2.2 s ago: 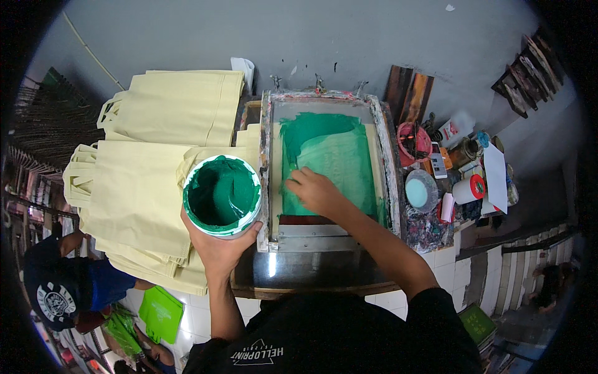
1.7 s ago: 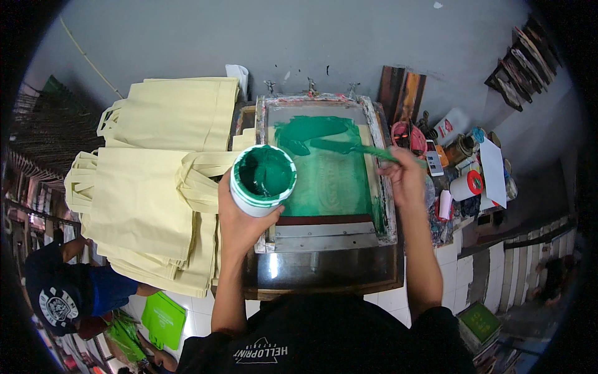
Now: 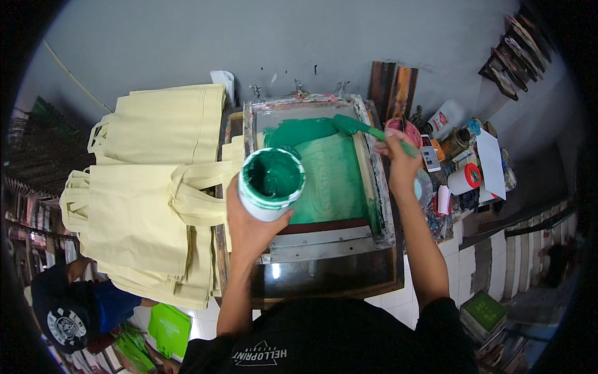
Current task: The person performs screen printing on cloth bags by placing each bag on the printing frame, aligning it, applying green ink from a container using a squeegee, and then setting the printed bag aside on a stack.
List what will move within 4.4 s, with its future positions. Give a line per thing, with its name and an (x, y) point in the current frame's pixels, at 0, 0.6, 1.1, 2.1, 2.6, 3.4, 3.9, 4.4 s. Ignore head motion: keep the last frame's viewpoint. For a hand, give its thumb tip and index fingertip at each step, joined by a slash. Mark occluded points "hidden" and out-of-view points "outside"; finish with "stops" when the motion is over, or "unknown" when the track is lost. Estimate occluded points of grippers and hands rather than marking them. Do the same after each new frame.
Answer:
white tub of green ink: (271, 183) (220, 212) (287, 186) (427, 229) (423, 226) stops
green ink spatula: (376, 134) (283, 179) (395, 132) (454, 216) stops
metal-handled squeegee: (320, 235) (320, 235) (320, 235) (320, 235) (320, 235) (312, 223) (305, 118) (304, 127)
left hand: (289, 213)/(243, 172) (252, 238)/(192, 206) (299, 214)/(258, 177) (424, 245)/(411, 215) (379, 264)/(379, 245) (284, 232)/(284, 221) (282, 118)/(279, 107) (282, 132)/(278, 126)
right hand: (390, 135)/(386, 131) (291, 204)/(285, 195) (425, 131)/(416, 126) (408, 244)/(420, 224) (450, 242)/(451, 248) (347, 226)/(346, 215) (331, 118)/(337, 113) (320, 132)/(335, 124)

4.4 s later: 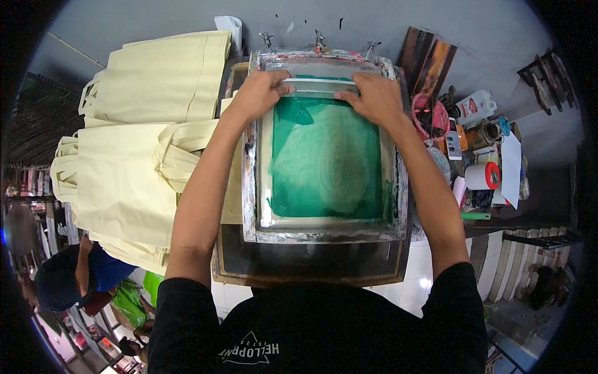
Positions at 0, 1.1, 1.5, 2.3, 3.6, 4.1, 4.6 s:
metal-handled squeegee: (320, 86) (321, 194) (322, 218) (330, 183) hidden hidden hidden
hinged screen printing frame: (325, 150) (325, 150) (325, 150) (332, 139) (348, 3) outside outside
cream cloth bag: (234, 187) (234, 187) (234, 187) hidden (312, 153) (132, 181) (90, 285)
cream cloth bag: hidden hidden hidden hidden (298, 216) (298, 216) (298, 156)
left hand: (293, 89)/(288, 82) (286, 200)/(285, 191) (279, 228)/(290, 217) (272, 231)/(173, 194) (220, 153)/(214, 148) (67, 180)/(59, 172) (309, 176)/(301, 149)
right hand: (338, 94)/(357, 87) (345, 200)/(364, 192) (351, 225)/(362, 218) (391, 204)/(404, 189) unknown

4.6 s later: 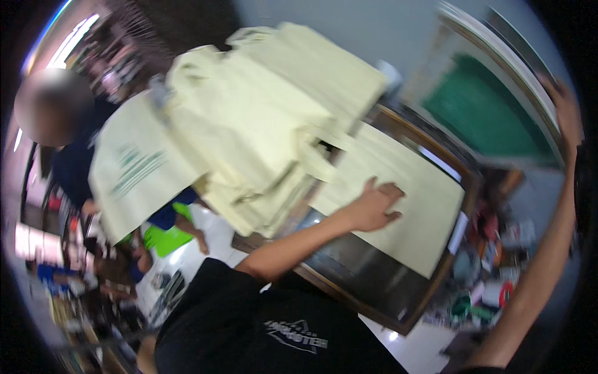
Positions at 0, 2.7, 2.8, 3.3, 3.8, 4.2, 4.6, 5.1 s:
metal-handled squeegee: (519, 45) hidden hidden (402, 239) (409, 203) (431, 147) (431, 151) (419, 176)
hinged screen printing frame: (486, 98) (474, 111) (485, 127) (417, 202) (410, 198) stops
cream cloth bag: (391, 196) (396, 201) (352, 167) stops
left hand: (394, 213)/(398, 192) (464, 214)/(458, 174) (472, 198)/(467, 166) (365, 260)/(363, 266) (361, 263)/(354, 275) (353, 262)/(360, 264) (417, 155)/(420, 143) (406, 169)/(403, 162)
right hand: (533, 71)/(540, 66) (539, 89)/(541, 91) (535, 104)/(537, 112) (421, 257)/(433, 257) (421, 215)/(434, 214) (439, 158)/(449, 154) (430, 163)/(448, 163) (422, 189)/(441, 192)

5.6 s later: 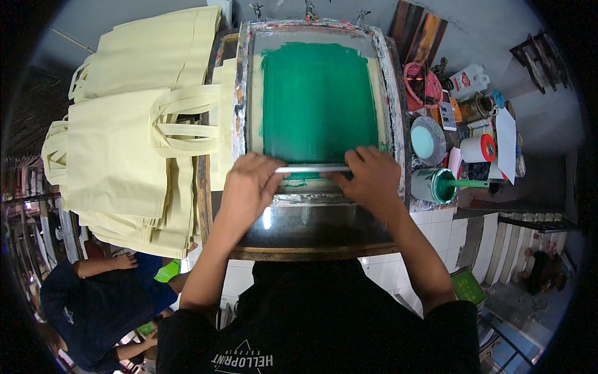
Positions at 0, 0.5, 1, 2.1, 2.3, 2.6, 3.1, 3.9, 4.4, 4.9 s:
metal-handled squeegee: (313, 169) (314, 179) outside hidden hidden hidden hidden hidden outside (315, 179)
hinged screen printing frame: (320, 110) (318, 108) (299, 36) outside outside outside outside outside (317, 31) (317, 108)
cream cloth bag: (224, 122) (224, 122) (224, 122) (230, 112) (130, 126) (123, 123) (123, 123) hidden hidden hidden
cream cloth bag: hidden hidden hidden (298, 122) (298, 122) (298, 122) (308, 119) (305, 115) (226, 112) (226, 112)
left hand: (281, 175)/(280, 166) (275, 208)/(242, 166) (223, 121)/(184, 85) (121, 117)/(122, 106) (52, 175)/(54, 163) (207, 83)/(193, 64) (382, 105)/(357, 65) (386, 103)/(357, 62) (337, 91)/(330, 63) (299, 207)/(303, 214)
right hand: (328, 174)/(354, 166) (345, 193)/(349, 179) (431, 10)/outside unknown

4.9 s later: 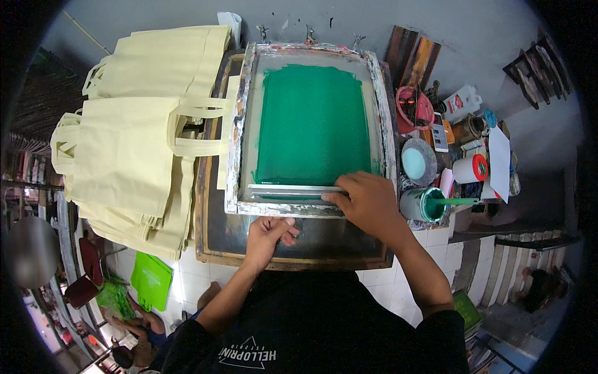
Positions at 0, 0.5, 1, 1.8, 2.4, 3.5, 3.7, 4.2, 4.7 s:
metal-handled squeegee: (304, 191) (306, 70) (307, 71) (299, 168) (304, 196) hidden hidden outside hidden
hinged screen printing frame: (310, 126) (311, 131) (313, 128) (313, 128) (312, 127) outside outside outside outside
cream cloth bag: (225, 136) (225, 136) (225, 136) (225, 136) (225, 136) (286, 146) (273, 153) (117, 189) (82, 305)
left hand: (289, 219)/(293, 226) (285, 222)/(291, 222) (291, 130)/(288, 119) (276, 171)/(269, 166) (270, 216)/(229, 172) (211, 171)/(195, 154) (177, 128)/(161, 98) (56, 177)/(40, 181) (245, 165)/(241, 153)
right hand: (326, 196)/(342, 188) (323, 76)/(335, 70) (315, 80)/(337, 71) (313, 176)/(339, 165) (333, 203)/(341, 193) outside outside unknown

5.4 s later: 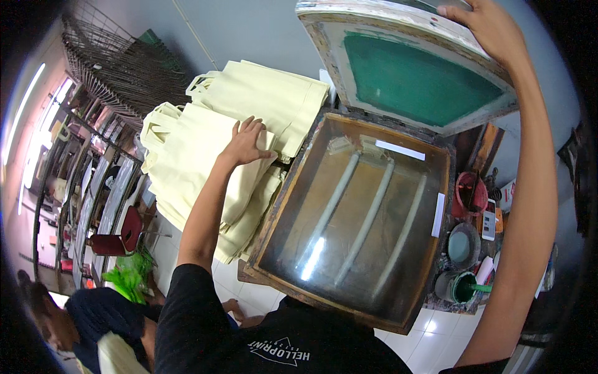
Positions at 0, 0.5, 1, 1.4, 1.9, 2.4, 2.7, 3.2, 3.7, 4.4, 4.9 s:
hinged screen printing frame: (411, 75) (412, 74) (389, 58) (391, 61) (406, 76) (404, 71) (406, 72) (403, 68) (394, 67) (398, 71) (399, 72)
cream cloth bag: (213, 164) (222, 165) (219, 157) (202, 159) (275, 176) (363, 197) (368, 196) (373, 192) (373, 198) (376, 200) (377, 201)
left hand: (276, 155)/(268, 125) (237, 146)/(245, 132) (242, 147)/(257, 128) (240, 144)/(245, 130) (304, 139)/(316, 130) (409, 177)/(417, 160) (414, 174)/(419, 163) (424, 167)/(422, 157) (428, 206)/(423, 167) (433, 207)/(421, 167) (433, 206)/(421, 165)
right hand: (452, 14)/(479, 25) (440, 7)/(461, 19) (416, 7)/outside (421, 2)/outside (440, 6)/(457, 5) (443, 4)/(460, 6) (443, 6)/(458, 8) (441, 2)/(456, 4) outside (443, 2)/(451, 1) (441, 6)/(455, 5)

